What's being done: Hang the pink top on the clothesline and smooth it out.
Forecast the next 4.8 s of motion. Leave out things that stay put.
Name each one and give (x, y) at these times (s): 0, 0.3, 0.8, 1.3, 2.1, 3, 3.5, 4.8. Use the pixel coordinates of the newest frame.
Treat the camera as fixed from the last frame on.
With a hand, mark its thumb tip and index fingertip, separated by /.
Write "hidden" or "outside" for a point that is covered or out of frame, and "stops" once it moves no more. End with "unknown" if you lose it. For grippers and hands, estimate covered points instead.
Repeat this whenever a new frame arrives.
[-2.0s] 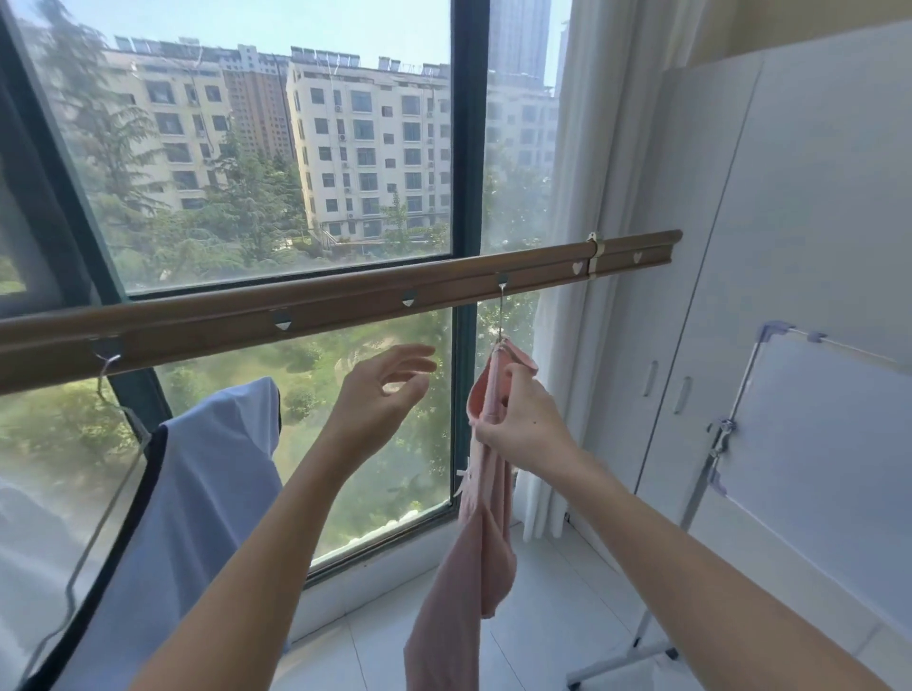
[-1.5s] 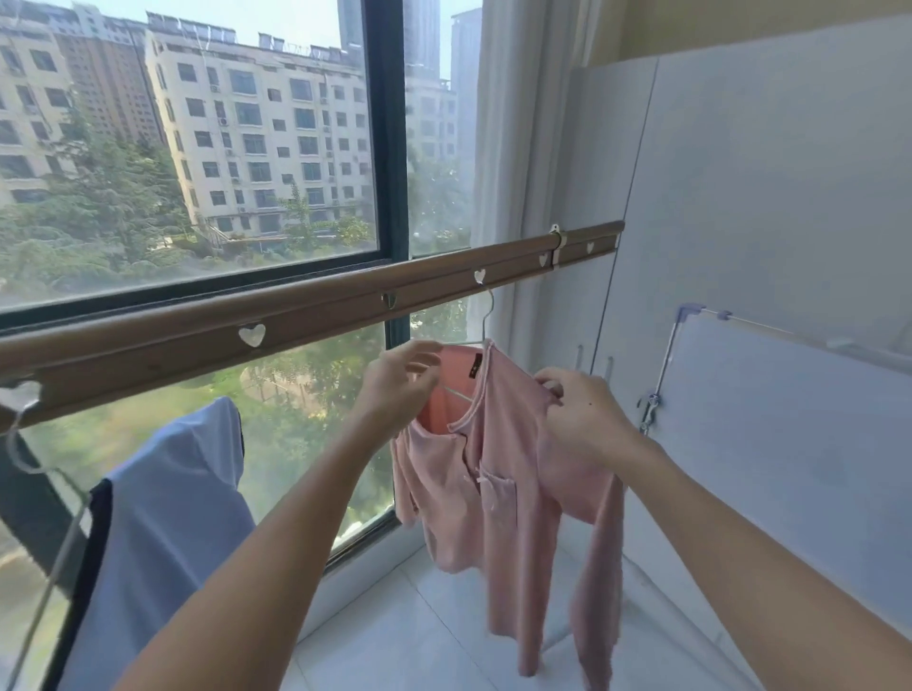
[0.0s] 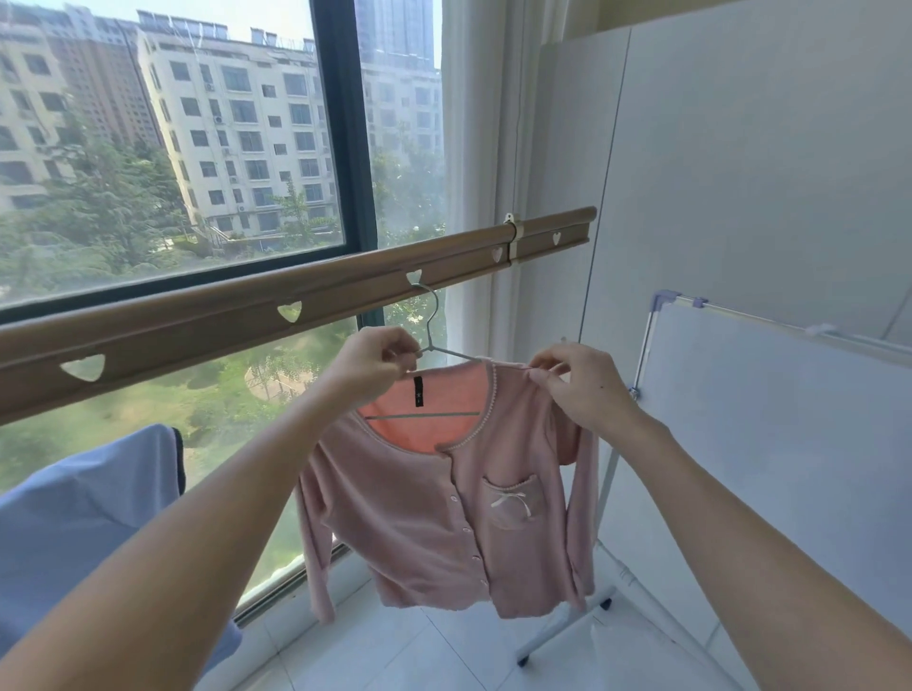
pink buttoned top on a wire hanger: (449, 492) (438, 497) (450, 516) (466, 499) (439, 514) (456, 526) (446, 520) (461, 525)
left hand: (414, 361)/(420, 356) (455, 354)/(453, 357) (449, 356)/(450, 361) (458, 353)/(459, 359) (352, 381)/(349, 384) (338, 394)/(330, 409) (385, 359)/(375, 374) (373, 418)/(395, 388)
right hand: (532, 376)/(527, 375) (538, 394)/(533, 388) (620, 436)/(596, 439) (626, 471)/(602, 443) (521, 381)/(486, 375) (546, 384)/(501, 380) (555, 399)/(507, 391) (555, 392)/(509, 381)

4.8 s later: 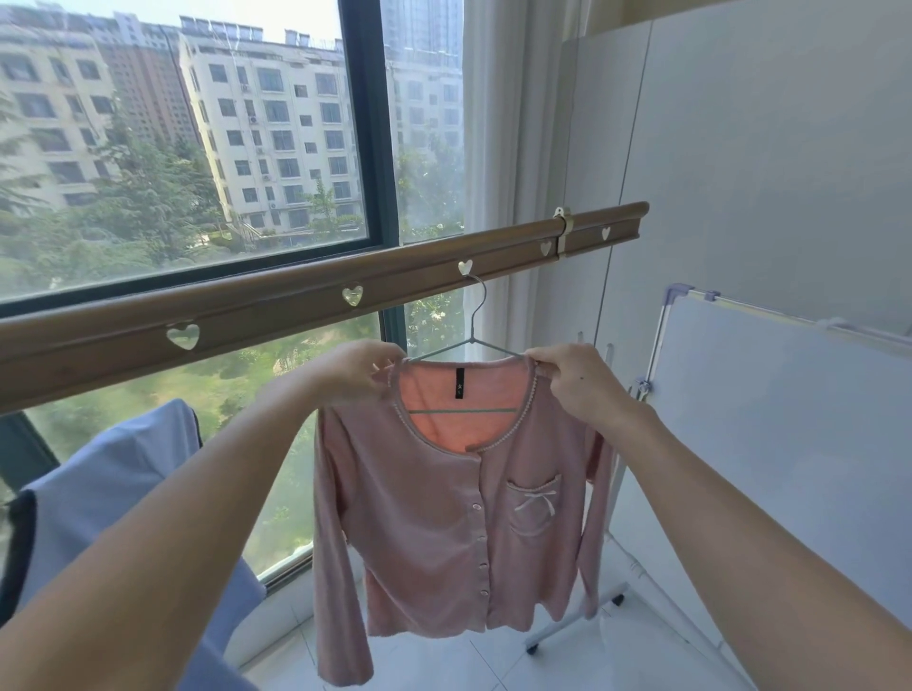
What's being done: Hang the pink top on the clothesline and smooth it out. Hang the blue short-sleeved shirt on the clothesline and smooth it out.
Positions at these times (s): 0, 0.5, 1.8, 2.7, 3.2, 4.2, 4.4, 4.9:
pink buttoned top on a wire hanger: (463, 496) (459, 490) (463, 489) (454, 501) (460, 501) (367, 606) stops
blue printed T-shirt on a wire hanger: (107, 513) (107, 513) (107, 513) (107, 513) (107, 513) (107, 513) (107, 513) outside
left hand: (385, 394)/(405, 368) (418, 357)/(419, 353) (408, 353)/(415, 353) (374, 355)/(388, 342) (306, 389)/(325, 372) outside outside outside
right hand: (557, 376)/(513, 364) (556, 376)/(519, 367) (612, 433)/(615, 439) (437, 337)/(442, 357) (416, 342)/(421, 362) (39, 645)/(19, 634) outside outside

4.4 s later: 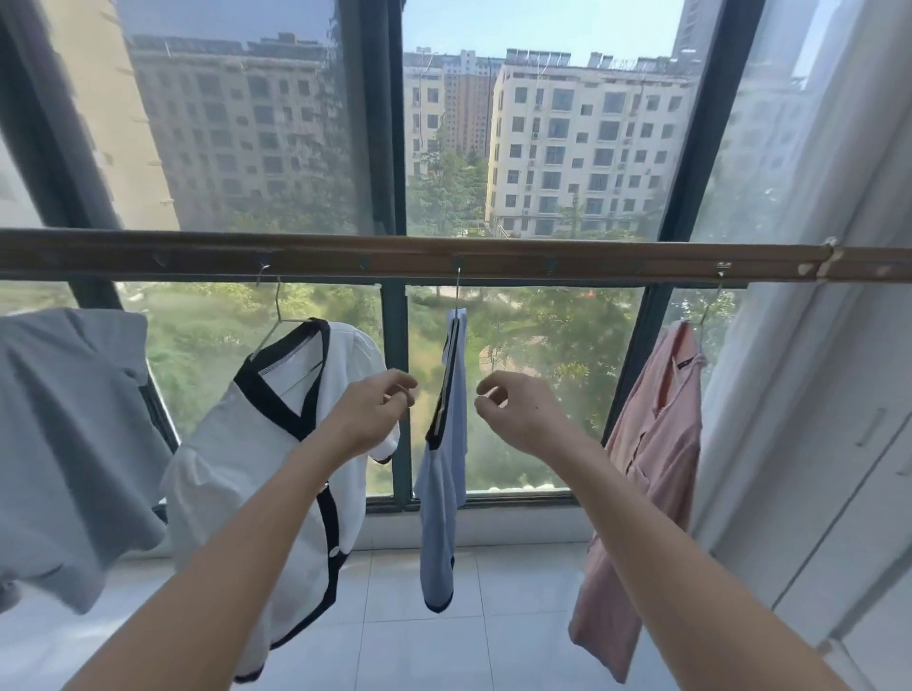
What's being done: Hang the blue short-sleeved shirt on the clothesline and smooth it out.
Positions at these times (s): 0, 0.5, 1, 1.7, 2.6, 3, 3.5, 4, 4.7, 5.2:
blue printed T-shirt on a wire hanger: (445, 463) (468, 444) (497, 420) (493, 429) (470, 430) (482, 428) (484, 431) (497, 416) (472, 428) (461, 415)
left hand: (400, 391)/(417, 385) (404, 378)/(417, 373) (456, 333)/(461, 325) (488, 331)/(497, 325) (455, 328)/(474, 317) (488, 327)/(492, 332) (497, 328)/(497, 332) (507, 329)/(507, 333) (452, 337)/(457, 334) (412, 319)/(419, 315)
right hand: (483, 393)/(480, 387) (466, 398)/(477, 374) (554, 381)/(537, 375) (568, 385)/(565, 386) (542, 380)/(542, 397) (581, 420)/(580, 408) (599, 423)/(599, 419) (574, 352)/(575, 352) (542, 367)/(539, 375) (546, 365)/(539, 366)

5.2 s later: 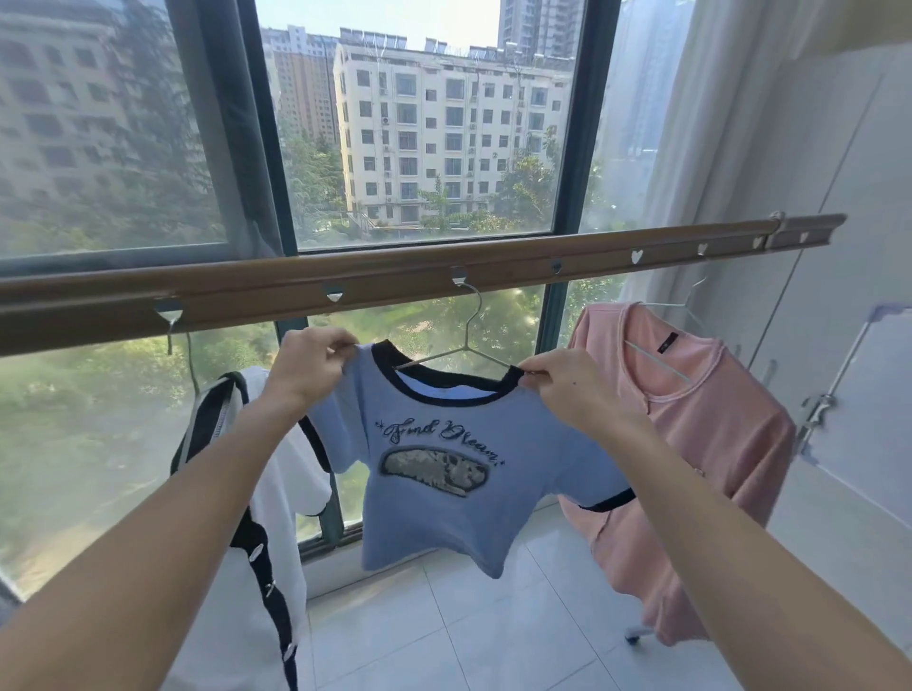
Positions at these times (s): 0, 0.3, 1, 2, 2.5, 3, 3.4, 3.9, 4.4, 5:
blue printed T-shirt on a wire hanger: (442, 456) (464, 473) (489, 467) (486, 470) (481, 468) (486, 473) (494, 470) (505, 471) (512, 472) (526, 476)
left hand: (352, 349)/(359, 342) (329, 402)/(340, 402) (464, 370)/(469, 347) (480, 350)/(488, 347) (472, 350)/(479, 347) (476, 353)/(480, 345) (373, 397)/(365, 392) (335, 435)/(353, 424) (369, 415)/(379, 411) (349, 439)/(374, 413)
right hand: (525, 377)/(515, 378) (529, 372)/(515, 374) (561, 368)/(544, 362) (612, 439)/(613, 423) (678, 461)/(656, 467) (550, 385)/(538, 379) (568, 376)/(551, 380) (585, 377)/(561, 379) (596, 382)/(568, 380) (619, 379)/(589, 374)

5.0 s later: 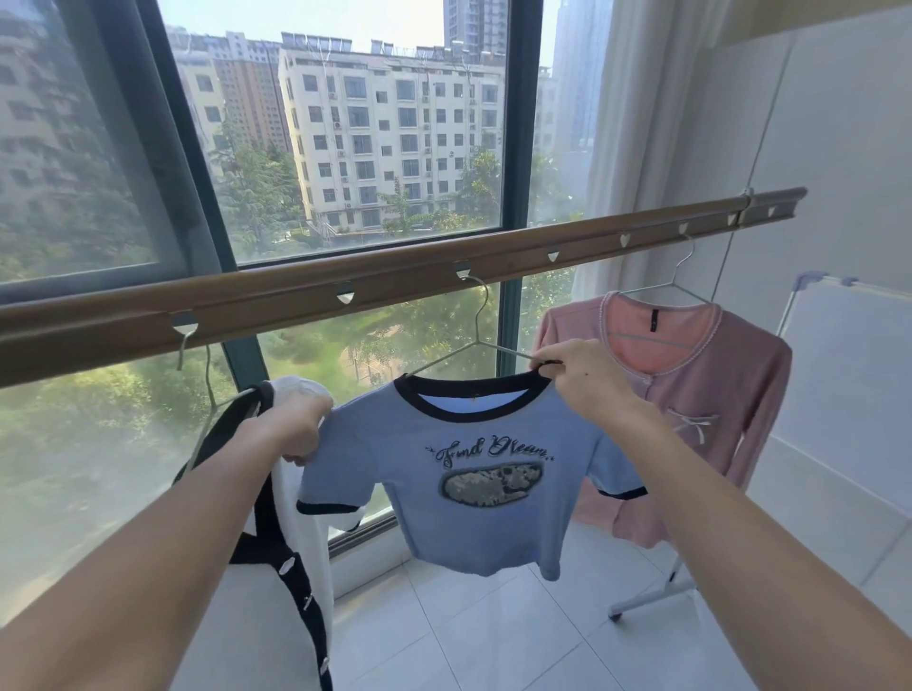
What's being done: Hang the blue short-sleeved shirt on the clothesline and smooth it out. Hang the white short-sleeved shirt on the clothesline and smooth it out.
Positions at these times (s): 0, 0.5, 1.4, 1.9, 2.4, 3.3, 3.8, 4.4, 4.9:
blue printed T-shirt on a wire hanger: (482, 473) (469, 466) (458, 475) (475, 485) (433, 522) (247, 592) stops
white black-trimmed shirt on a wire hanger: (271, 549) (271, 549) (271, 549) (271, 549) (271, 549) outside outside outside outside
left hand: (295, 456)/(322, 426) (395, 375)/(400, 374) (396, 365)/(404, 361) (379, 367)/(383, 339) (294, 411)/(299, 372) (87, 665)/(25, 615) outside outside outside
right hand: (560, 368)/(532, 365) (545, 373)/(530, 364) (498, 372)/(490, 369) (451, 366)/(442, 368) (421, 390)/(415, 380) (142, 536)/(129, 531) (165, 474)/(152, 453) (159, 424)/(135, 430) (165, 434)/(161, 438)

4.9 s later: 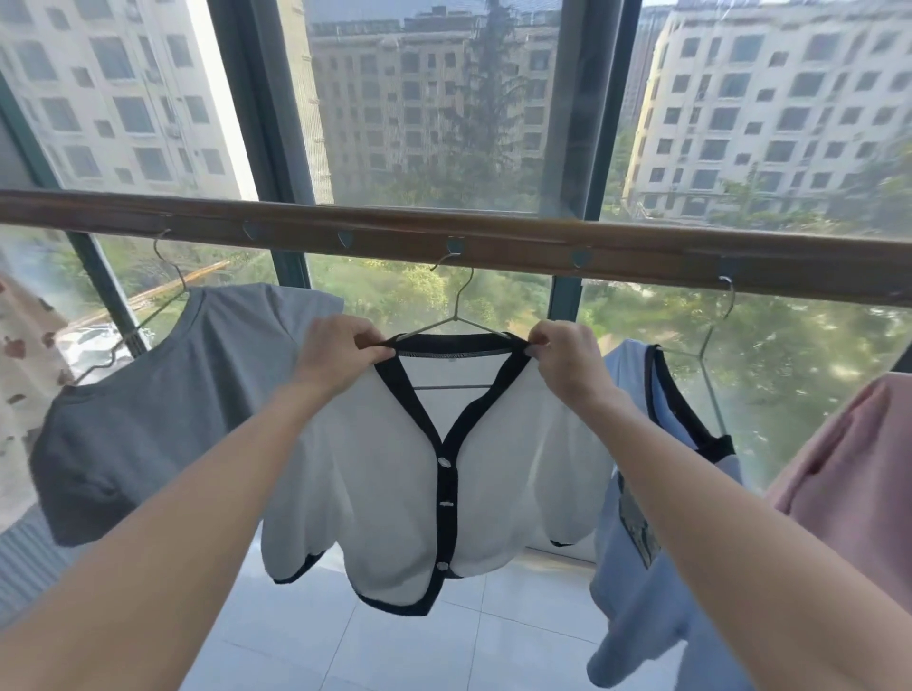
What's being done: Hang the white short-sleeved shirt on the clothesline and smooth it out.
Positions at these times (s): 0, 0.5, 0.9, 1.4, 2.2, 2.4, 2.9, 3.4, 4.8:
white black-trimmed shirt on a wire hanger: (445, 463) (437, 463) (440, 467) (455, 465) (440, 475) (448, 482) (477, 476) (453, 456) (394, 471)
left hand: (391, 352)/(384, 350) (377, 347)/(390, 333) (382, 346)/(391, 335) (390, 353)/(400, 345) (318, 410)/(304, 407) (331, 413)/(321, 406) (420, 247)/(431, 229) (431, 216)/(439, 204) (297, 243)/(319, 195)
right hand: (538, 349)/(534, 351) (539, 353)/(536, 352) (583, 381)/(573, 391) (599, 370)/(572, 355) (561, 363)/(540, 372) (550, 359)/(535, 355) (497, 305)/(487, 322) (511, 282)/(497, 296) (430, 329)/(413, 334)

